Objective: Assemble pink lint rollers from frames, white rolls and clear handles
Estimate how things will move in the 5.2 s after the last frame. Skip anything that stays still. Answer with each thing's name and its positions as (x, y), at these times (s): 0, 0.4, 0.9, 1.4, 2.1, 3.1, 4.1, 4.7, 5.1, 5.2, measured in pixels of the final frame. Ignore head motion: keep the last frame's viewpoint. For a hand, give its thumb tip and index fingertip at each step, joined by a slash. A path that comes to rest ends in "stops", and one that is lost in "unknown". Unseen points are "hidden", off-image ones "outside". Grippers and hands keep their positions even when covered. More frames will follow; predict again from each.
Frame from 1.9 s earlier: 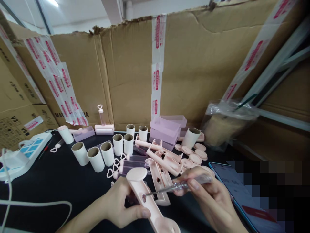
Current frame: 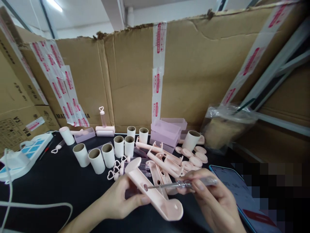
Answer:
clear-handled screwdriver: (184, 184) (190, 187) (185, 187) (186, 183) (186, 189) (185, 189) (175, 186) (185, 189) (182, 187) (180, 187)
pink roller frame: (150, 191) (152, 195) (149, 198) (148, 198) (150, 196) (152, 203) (148, 201) stops
clear purple handle with heart loop: (132, 190) (133, 190) (133, 197) (133, 198) (134, 196) (136, 202) (134, 201) (134, 200) (133, 200) (132, 198)
left hand: (147, 199)/(146, 186) (149, 198)/(150, 191) (151, 212)/(147, 202) (152, 215)/(147, 204) (151, 208)/(146, 200) (156, 216)/(149, 205) (154, 221)/(150, 205) (153, 216)/(145, 206) (154, 221)/(148, 201) (153, 219)/(149, 198)
right hand: (195, 180)/(191, 179) (201, 183)/(199, 181) (194, 181)/(190, 182) (193, 179)/(190, 179) (196, 185)/(195, 185) (193, 183)/(191, 184) (182, 176)/(181, 181) (194, 182)/(193, 183) (190, 183)/(188, 183) (188, 181)/(185, 182)

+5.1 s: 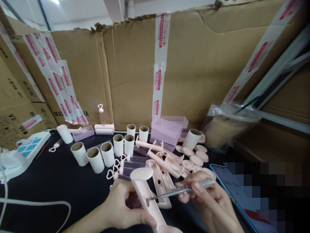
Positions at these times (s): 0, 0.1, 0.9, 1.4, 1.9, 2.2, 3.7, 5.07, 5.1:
clear-handled screwdriver: (185, 189) (183, 189) (184, 207) (182, 173) (168, 148) hidden (241, 164) hidden hidden
pink roller frame: (150, 203) (149, 201) (152, 194) (173, 192) (159, 150) (148, 149) (147, 154) stops
clear purple handle with heart loop: (133, 201) (132, 199) (132, 197) (122, 208) (127, 193) (126, 192) (128, 191) hidden hidden
pink roller frame with clear handle: (104, 126) (104, 126) (104, 126) (104, 126) (104, 126) (104, 126) (104, 126) (134, 173) (138, 176)
translucent purple roller cover: (104, 131) (104, 131) (104, 131) (104, 131) (104, 131) (104, 131) (104, 131) (133, 165) (138, 169)
white lint roll: hidden hidden hidden hidden hidden hidden hidden (128, 178) (134, 181)
left hand: (155, 225)/(149, 202) (154, 222)/(149, 199) (154, 196)/(150, 184) (121, 203)/(134, 195) (120, 191)/(138, 182) (123, 194)/(136, 182) (134, 198)/(131, 175) unknown
right hand: (194, 184)/(191, 184) (192, 182)/(188, 183) (170, 216)/(169, 201) (167, 176)/(172, 177) (170, 150)/(171, 152) (160, 147)/(162, 145) (232, 142)/(234, 142) (142, 213)/(130, 204) (149, 230)/(133, 218)

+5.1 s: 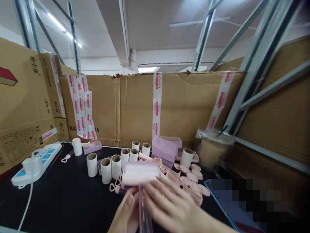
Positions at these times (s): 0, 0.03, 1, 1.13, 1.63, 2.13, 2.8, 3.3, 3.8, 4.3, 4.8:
pink roller frame with clear handle: (140, 181) (144, 185) (148, 200) (148, 197) (151, 202) (140, 185) (151, 200) (159, 216) outside (148, 225) (147, 207)
translucent purple roller cover: (141, 171) (145, 174) (184, 131) (179, 128) (171, 135) stops
white lint roll: (140, 175) (144, 178) (159, 197) (156, 191) (159, 195) (142, 174) (149, 188) (149, 220) outside (157, 207) (153, 189)
right hand: (151, 196)/(142, 193) (156, 206)/(144, 202) (197, 132)/(193, 130) (186, 130)/(186, 130) (176, 133)/(175, 130) (177, 145)/(174, 139) (169, 197)/(169, 191) (159, 230)/(158, 216) unknown

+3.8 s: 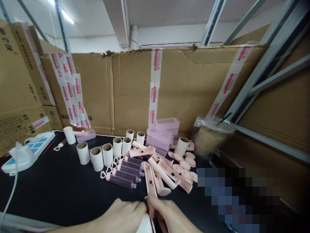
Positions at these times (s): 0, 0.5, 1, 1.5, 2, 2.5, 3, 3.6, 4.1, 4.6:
pink roller frame with clear handle: (153, 224) (129, 218) (131, 199) (128, 200) (146, 183) (153, 201) (157, 194) (130, 202) (131, 189) (160, 157)
white lint roll: (145, 225) (143, 196) (142, 178) (138, 184) (138, 183) (146, 205) (149, 202) (146, 184) (145, 175) (156, 156)
left hand: outside/(145, 217) (155, 212)/(151, 193) (157, 196)/(150, 178) (153, 199)/(145, 182) (150, 194)/(146, 174) (157, 220)/(152, 198) (157, 214)/(155, 191) (154, 191)/(150, 185) (160, 185)/(150, 177) (167, 167)/(154, 157)

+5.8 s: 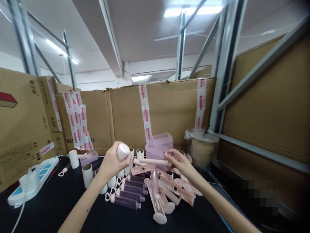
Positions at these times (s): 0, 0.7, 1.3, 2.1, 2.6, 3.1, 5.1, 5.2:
pink roller frame with clear handle: (154, 162) (158, 168) (130, 177) (128, 173) stops
white lint roll: (122, 153) (116, 175) (114, 174) (128, 191) (128, 185) (126, 178) (82, 182) (82, 182)
round pink end cap: (124, 150) (118, 171) (117, 170) (144, 190) (169, 168) (183, 172) hidden hidden
left hand: (128, 154)/(125, 147) (119, 177)/(117, 164) (117, 178)/(114, 164) (132, 191)/(143, 185) (132, 186)/(130, 171) (119, 167)/(115, 160) (85, 180)/(80, 169) unknown
right hand: (165, 152)/(166, 153) (170, 159)/(172, 161) (139, 176)/(143, 178) (148, 199)/(144, 185) (169, 171)/(167, 169) (180, 172)/(177, 172) (195, 170)/(193, 169) (201, 171)/(200, 172)

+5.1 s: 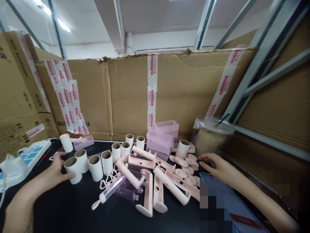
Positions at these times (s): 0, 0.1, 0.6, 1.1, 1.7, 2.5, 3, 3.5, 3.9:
clear-handled screwdriver: hidden hidden hidden hidden (199, 200) (189, 196) (187, 193) (182, 193) (178, 192)
pink roller frame with clear handle: (129, 173) (129, 173) (132, 178) (133, 181) (136, 195) (144, 198) (147, 198) (145, 201) (144, 201)
right hand: (201, 162)/(198, 161) (209, 164)/(207, 164) (217, 164)/(227, 172) unknown

